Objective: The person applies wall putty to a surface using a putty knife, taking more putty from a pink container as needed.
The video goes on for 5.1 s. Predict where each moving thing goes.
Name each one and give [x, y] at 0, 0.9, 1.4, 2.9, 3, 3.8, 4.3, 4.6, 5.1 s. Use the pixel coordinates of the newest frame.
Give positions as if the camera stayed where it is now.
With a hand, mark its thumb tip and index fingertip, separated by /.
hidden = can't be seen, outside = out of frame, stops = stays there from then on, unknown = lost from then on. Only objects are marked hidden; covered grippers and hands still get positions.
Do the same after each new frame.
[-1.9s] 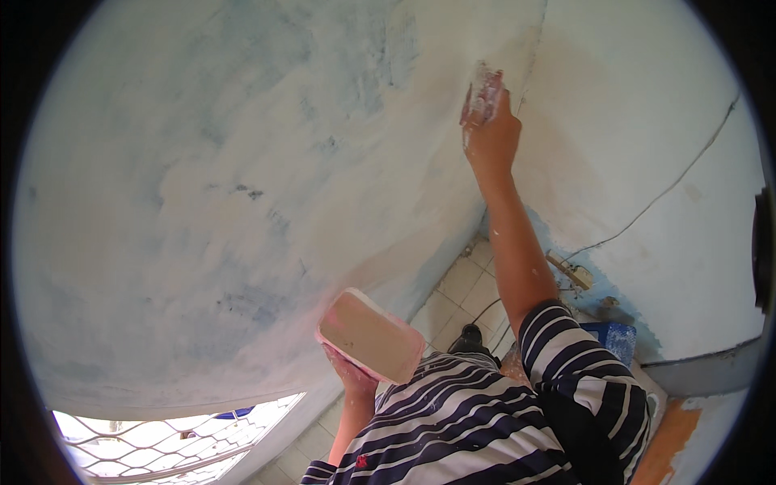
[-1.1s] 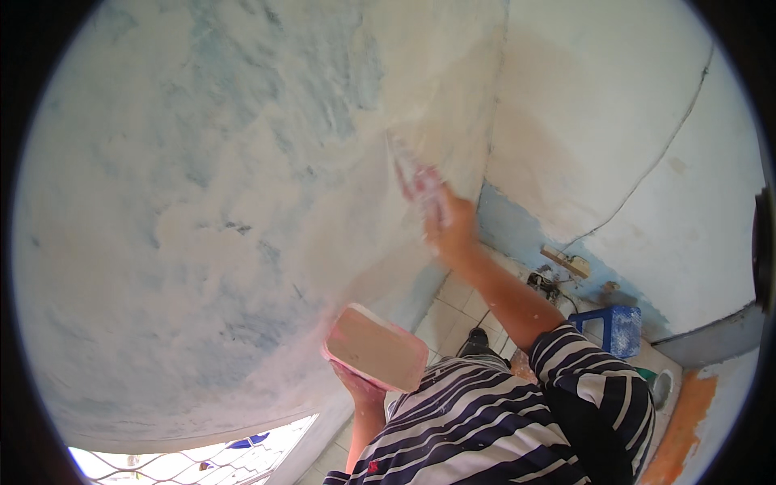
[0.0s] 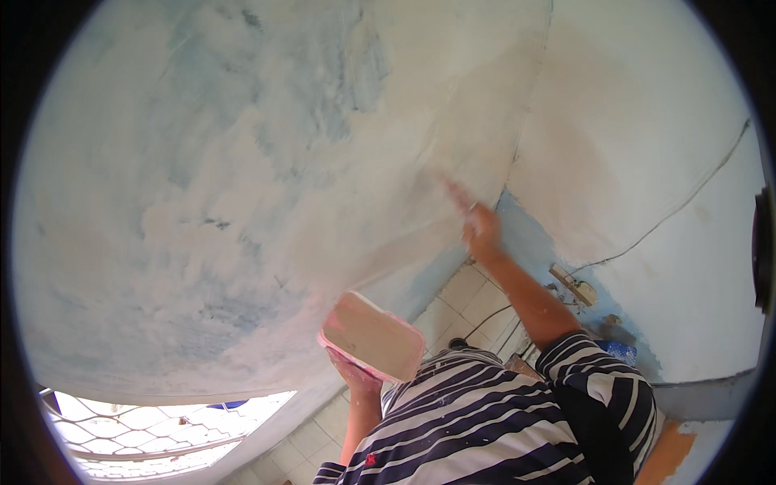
pink plastic putty container: [371, 337] [435, 306] [425, 297] [420, 300] [426, 291] [427, 287] [429, 301] [415, 314] [376, 385]
red putty knife: [456, 193] [466, 202] [480, 174] [462, 210] [483, 200] [464, 242] [448, 287] [426, 293] [387, 373]
left hand: [323, 345]/[336, 320] [392, 319]/[396, 291] [380, 307]/[386, 281] [381, 316]/[381, 292] [388, 308]/[382, 284] [391, 297]/[404, 266] [398, 308]/[413, 278] [377, 316]/[393, 285] [329, 388]/[353, 352]
right hand: [465, 214]/[455, 187] [483, 215]/[470, 189] [489, 195]/[485, 164] [480, 215]/[472, 210] [502, 203]/[494, 195] [478, 246]/[467, 223] [460, 291]/[444, 271] [440, 301]/[428, 279] [389, 382]/[379, 360]

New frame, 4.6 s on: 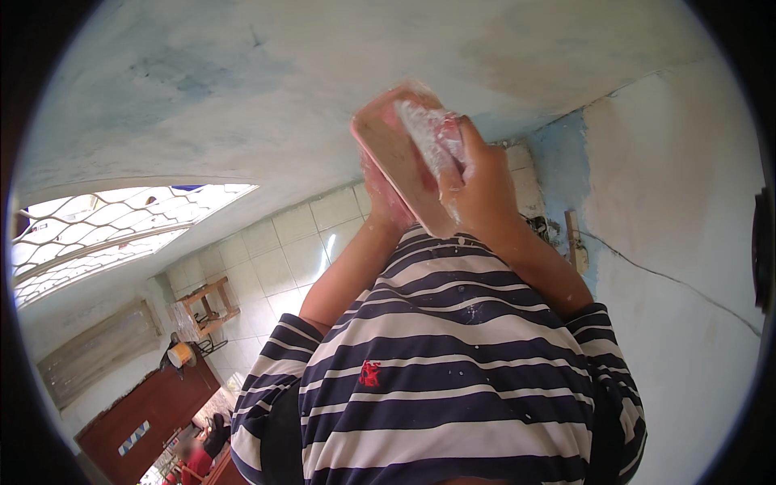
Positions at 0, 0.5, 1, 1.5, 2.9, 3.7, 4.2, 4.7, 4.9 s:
pink plastic putty container: [407, 158] [321, 221] [308, 224] [297, 215] [286, 229] [295, 224] [300, 235] [324, 259] [307, 240]
red putty knife: [433, 138] [331, 213] [296, 241] [279, 243] [271, 234] [292, 204] [317, 220] [303, 246] [325, 216]
left hand: [359, 138]/[399, 111] [268, 203]/[314, 170] [263, 201]/[307, 179] [249, 196]/[295, 169] [234, 205]/[270, 177] [248, 211]/[290, 187] [267, 211]/[294, 198] [294, 189]/[338, 203] [247, 183]/[308, 197]
right hand: [444, 157]/[444, 124] [328, 225]/[330, 192] [303, 253]/[305, 226] [282, 248]/[282, 223] [270, 238]/[276, 214] [302, 223]/[294, 188] [318, 217]/[335, 187] [326, 239]/[300, 217] [346, 225]/[331, 201]

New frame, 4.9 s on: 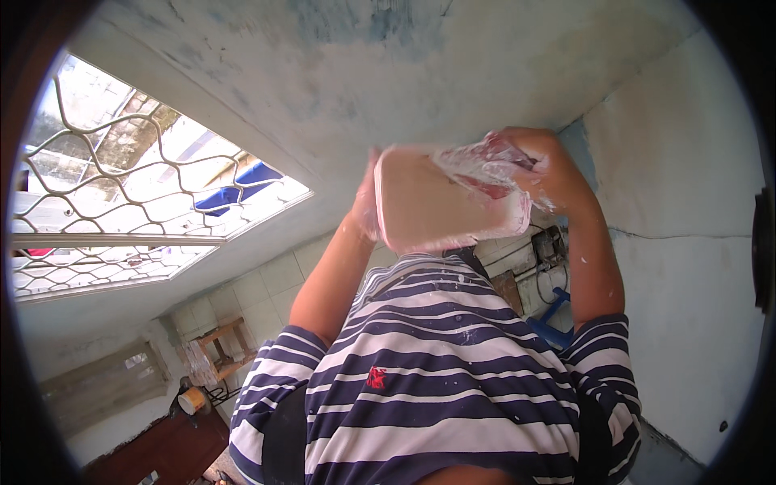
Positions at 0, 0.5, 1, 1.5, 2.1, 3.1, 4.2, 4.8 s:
pink plastic putty container: [446, 200] [426, 175] [428, 178] [425, 183] [427, 192] [484, 167] [567, 154] [579, 156]
red putty knife: [483, 165] [467, 173] [566, 139] [460, 174] [458, 174] [515, 152] [601, 163] [605, 137]
left hand: [376, 146]/[448, 159] [374, 172]/[410, 151] [383, 176]/[405, 158] [392, 184]/[418, 166] [396, 197]/[418, 174] [459, 156]/[476, 149] [557, 139]/[558, 141] [560, 126]/[567, 131]
right hand: [505, 169]/[490, 151] [483, 178]/[481, 171] [581, 155]/[582, 137] [462, 179]/[459, 154] [466, 183]/[467, 156] [523, 163]/[520, 147] [604, 160]/[599, 150] [611, 150]/[605, 136]

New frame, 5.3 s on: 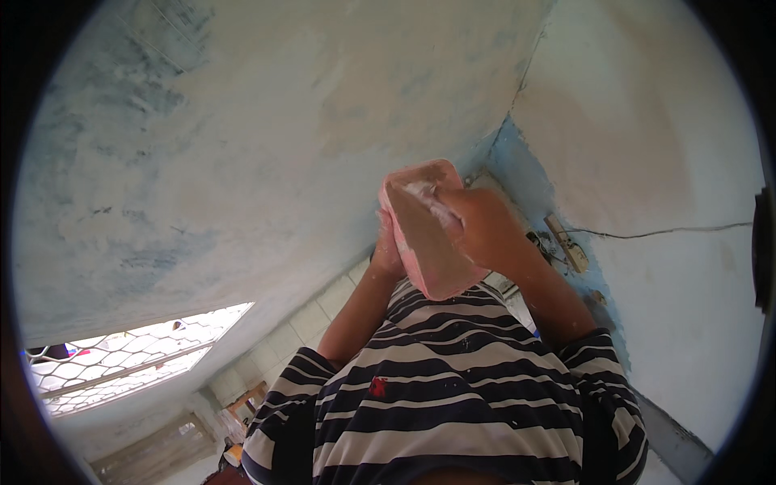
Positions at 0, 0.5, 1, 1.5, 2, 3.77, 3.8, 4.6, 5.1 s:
pink plastic putty container: [430, 229] [415, 219] [400, 216] [391, 216] [391, 214] [342, 245] [343, 246] [397, 168] [406, 147]
red putty knife: [433, 204] [416, 242] [406, 248] [408, 212] [414, 211] outside outside outside outside
left hand: [374, 208]/[416, 187] [354, 199]/[400, 174] [342, 199]/[375, 167] [330, 203]/[363, 163] [328, 206]/[357, 175] [301, 288]/[312, 238] [302, 288]/[314, 238] [347, 201]/[364, 160] [361, 169]/[374, 143]
right hand: [444, 220]/[433, 201] [428, 237]/[413, 223] [413, 250]/[395, 233] [415, 221]/[421, 218] [427, 209]/[420, 194] outside outside [508, 1]/outside outside

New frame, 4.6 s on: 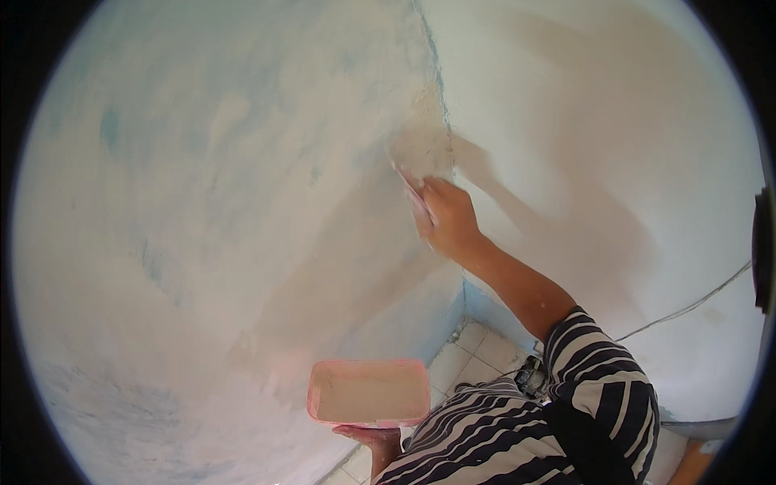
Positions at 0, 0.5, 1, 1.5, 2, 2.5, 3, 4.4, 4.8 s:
pink plastic putty container: [369, 393] [371, 371] [380, 383] [369, 388] [385, 368] [420, 394] [394, 392] hidden [380, 392]
red putty knife: [410, 186] [453, 121] [423, 172] [462, 170] [445, 156] [429, 250] [513, 146] [482, 158] [493, 125]
left hand: [329, 433]/[338, 388] [333, 409]/[343, 370] [343, 423]/[347, 381] [337, 425]/[335, 383] [354, 409]/[348, 369] [394, 436]/[383, 393] [364, 431]/[358, 391] unknown
right hand: [431, 186]/[421, 182] [452, 131]/[449, 127] [430, 182]/[432, 176] [427, 193]/[426, 181] [444, 164]/[436, 148] [458, 258]/[454, 244] [512, 156]/[506, 147] [475, 164]/[474, 153] [486, 142]/[487, 121]

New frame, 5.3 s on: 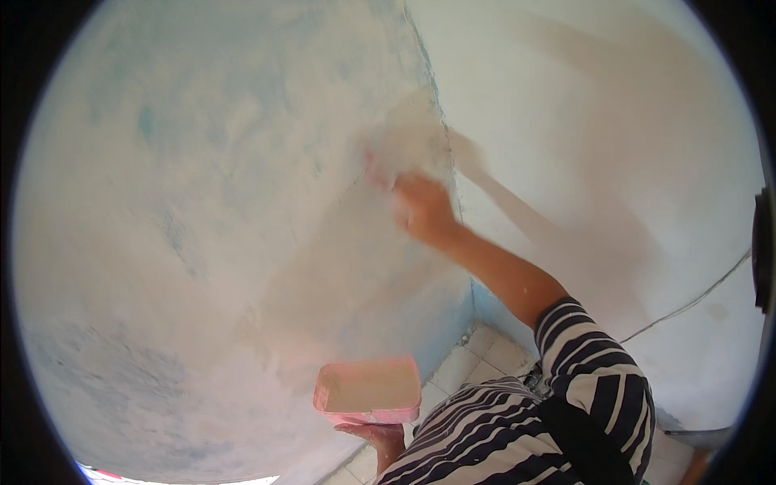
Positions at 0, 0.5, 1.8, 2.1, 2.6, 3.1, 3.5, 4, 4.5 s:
pink plastic putty container: hidden hidden [369, 390] [371, 390] [374, 393] [349, 396] [353, 419] [347, 432] [358, 433]
red putty knife: [380, 167] [436, 171] [381, 212] [479, 126] [428, 280] [381, 421] [373, 457] [347, 474] [390, 448]
right hand: [404, 188]/[396, 182] [423, 193]/[418, 176] [405, 237]/[394, 228] [478, 149]/[478, 148] [449, 294]/[454, 263] [416, 432]/[398, 428] [396, 472]/[385, 468] outside/[352, 480] [405, 462]/[417, 439]

